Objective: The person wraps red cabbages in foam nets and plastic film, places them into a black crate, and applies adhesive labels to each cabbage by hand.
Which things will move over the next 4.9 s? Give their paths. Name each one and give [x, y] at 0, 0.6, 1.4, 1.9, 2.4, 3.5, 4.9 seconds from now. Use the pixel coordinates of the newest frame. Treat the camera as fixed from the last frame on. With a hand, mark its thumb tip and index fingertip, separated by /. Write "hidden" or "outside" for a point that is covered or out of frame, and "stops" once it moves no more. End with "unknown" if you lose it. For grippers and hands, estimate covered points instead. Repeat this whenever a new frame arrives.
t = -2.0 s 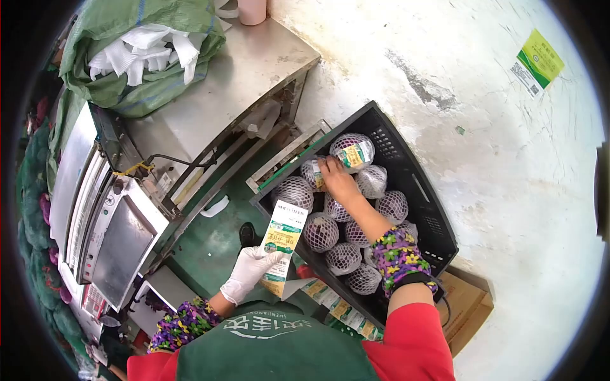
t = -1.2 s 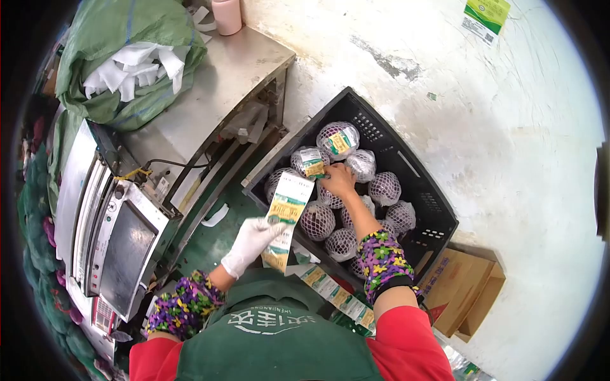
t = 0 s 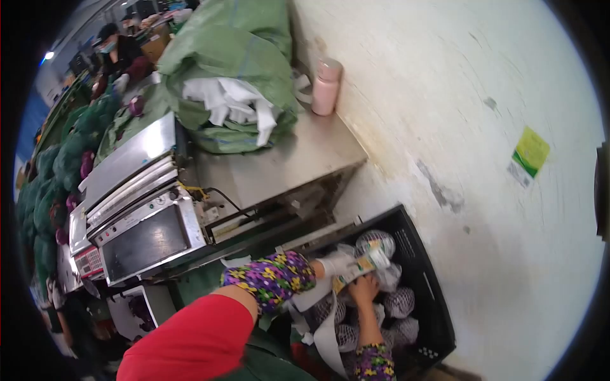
strip of adhesive labels: [360, 268] [278, 300] [287, 315] [285, 314] [291, 317] [281, 315] [276, 324]
green and yellow label: hidden hidden hidden [290, 307] [292, 316] [316, 274] [316, 274]
green and yellow label: hidden hidden hidden hidden hidden [288, 308] [363, 288]
left hand: [355, 267]/[350, 261] [273, 311]/[278, 310] [280, 321]/[286, 316] [275, 317]/[282, 310] [293, 313]/[289, 311] [288, 301]/[294, 289] [270, 320]/[271, 322]
right hand: [348, 281]/[356, 274] [367, 274]/[369, 272] [348, 275]/[347, 273] [302, 310]/[311, 308] [300, 320]/[303, 323] [300, 306]/[305, 308] [359, 316]/[360, 318]

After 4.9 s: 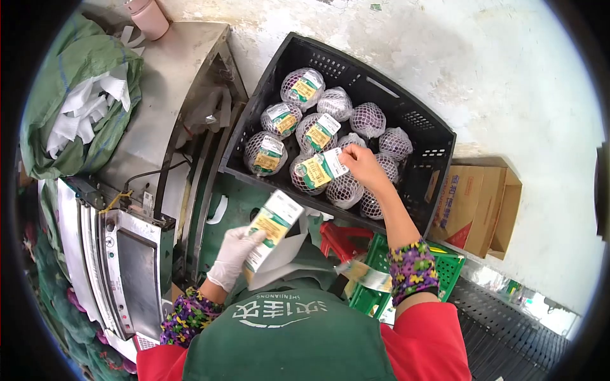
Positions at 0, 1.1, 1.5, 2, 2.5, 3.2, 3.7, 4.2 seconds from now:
strip of adhesive labels: [272, 231] [298, 229] [316, 226] [311, 213] [328, 194] [329, 177] [325, 204] [319, 198]
green and yellow label: [322, 168] [309, 172] stops
green and yellow label: [274, 219] [350, 189] stops
green and yellow label: hidden [305, 215] [318, 218] [361, 152] [355, 153] stops
green and yellow label: hidden hidden hidden [310, 203] [317, 194] [372, 119] stops
green and yellow label: hidden hidden hidden hidden hidden [329, 164] [315, 206] [315, 200]
left hand: [264, 234]/[267, 234] [292, 232]/[290, 238] [315, 226]/[311, 200] [309, 215]/[308, 215] [327, 178]/[322, 169] [319, 177]/[319, 176] [324, 173]/[328, 185] [315, 176]/[313, 186]
right hand: [338, 158]/[341, 159] [354, 189]/[367, 184] [337, 207]/[339, 210] [365, 151]/[373, 148] [336, 184]/[340, 184] [356, 132]/[350, 136] [342, 161]/[346, 160] [331, 180]/[337, 182]

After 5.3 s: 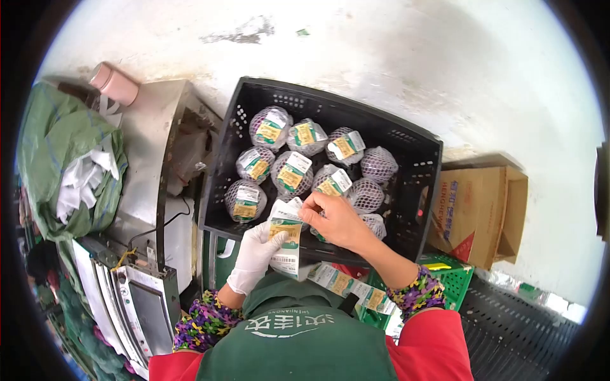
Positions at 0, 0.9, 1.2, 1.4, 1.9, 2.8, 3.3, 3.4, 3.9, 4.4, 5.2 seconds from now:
strip of adhesive labels: [285, 243] [333, 227] [311, 203] [303, 205] [289, 247] [347, 274] [335, 261] [333, 261] [328, 272] [330, 281] [349, 239]
green and yellow label: [287, 221] [383, 161] stops
green and yellow label: hidden [340, 210] [310, 187] [305, 185] [289, 247] [349, 275] [338, 258] [335, 259] [330, 272] [333, 278] [386, 201]
left hand: [287, 233]/[290, 225] [333, 231]/[333, 227] [313, 218]/[316, 221] [303, 219]/[307, 224] [292, 229]/[294, 231] [345, 268]/[348, 264] [337, 245]/[339, 239] [332, 251]/[335, 243] [333, 257]/[334, 252] [336, 277]/[342, 266] [308, 274]/[310, 268]
right hand: [301, 216]/[308, 212] [390, 156]/[401, 155] [332, 239]/[327, 223] [308, 268]/[307, 257] [309, 278]/[315, 258] [377, 238]/[378, 236] [349, 260]/[350, 252] [345, 264]/[348, 255] [345, 260]/[345, 255] [349, 256]/[353, 257] [400, 195]/[400, 198]

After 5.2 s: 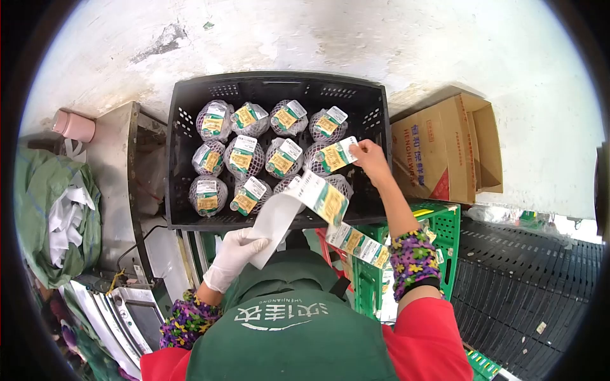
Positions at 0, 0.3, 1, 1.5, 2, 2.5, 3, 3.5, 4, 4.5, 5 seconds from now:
strip of adhesive labels: [300, 198] [284, 257] [263, 223] [274, 253] [292, 244] [288, 252] [330, 276] [351, 275] [366, 262] [360, 264] [360, 264]
green and yellow label: [322, 198] [311, 212] [282, 245] [263, 254] [335, 187] [343, 188] [351, 190] stops
left hand: [267, 242]/[270, 237] [268, 251]/[271, 245] [224, 212]/[219, 190] [261, 243]/[256, 245] [257, 261]/[259, 255] [257, 259]/[260, 253] [329, 291]/[340, 261] [376, 263]/[374, 264] [370, 261]/[368, 241] [306, 214]/[315, 195] [299, 172]/[306, 151]
right hand: [350, 146]/[353, 150] [339, 149]/[351, 145] [288, 244]/[293, 239] [273, 234]/[275, 232] [337, 190]/[350, 176] [324, 192]/[336, 165] [340, 288]/[334, 284] [366, 316]/[364, 313] [397, 269]/[396, 264] [328, 197]/[343, 166] [310, 164]/[318, 142]

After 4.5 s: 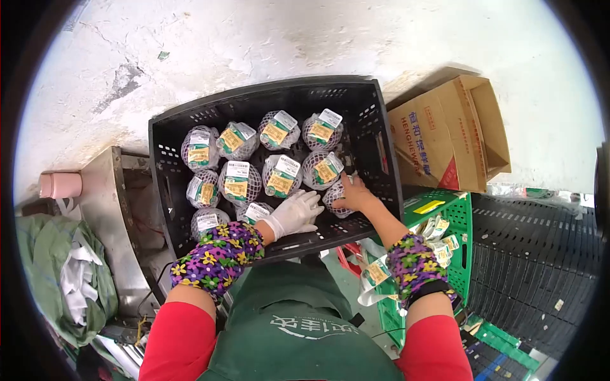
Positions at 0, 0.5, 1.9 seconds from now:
left hand: [315, 231]/[322, 210] [300, 190]/[304, 166] [256, 180]/[255, 167]
right hand: [335, 207]/[345, 171] [311, 179]/[315, 154] [384, 143]/[392, 124]

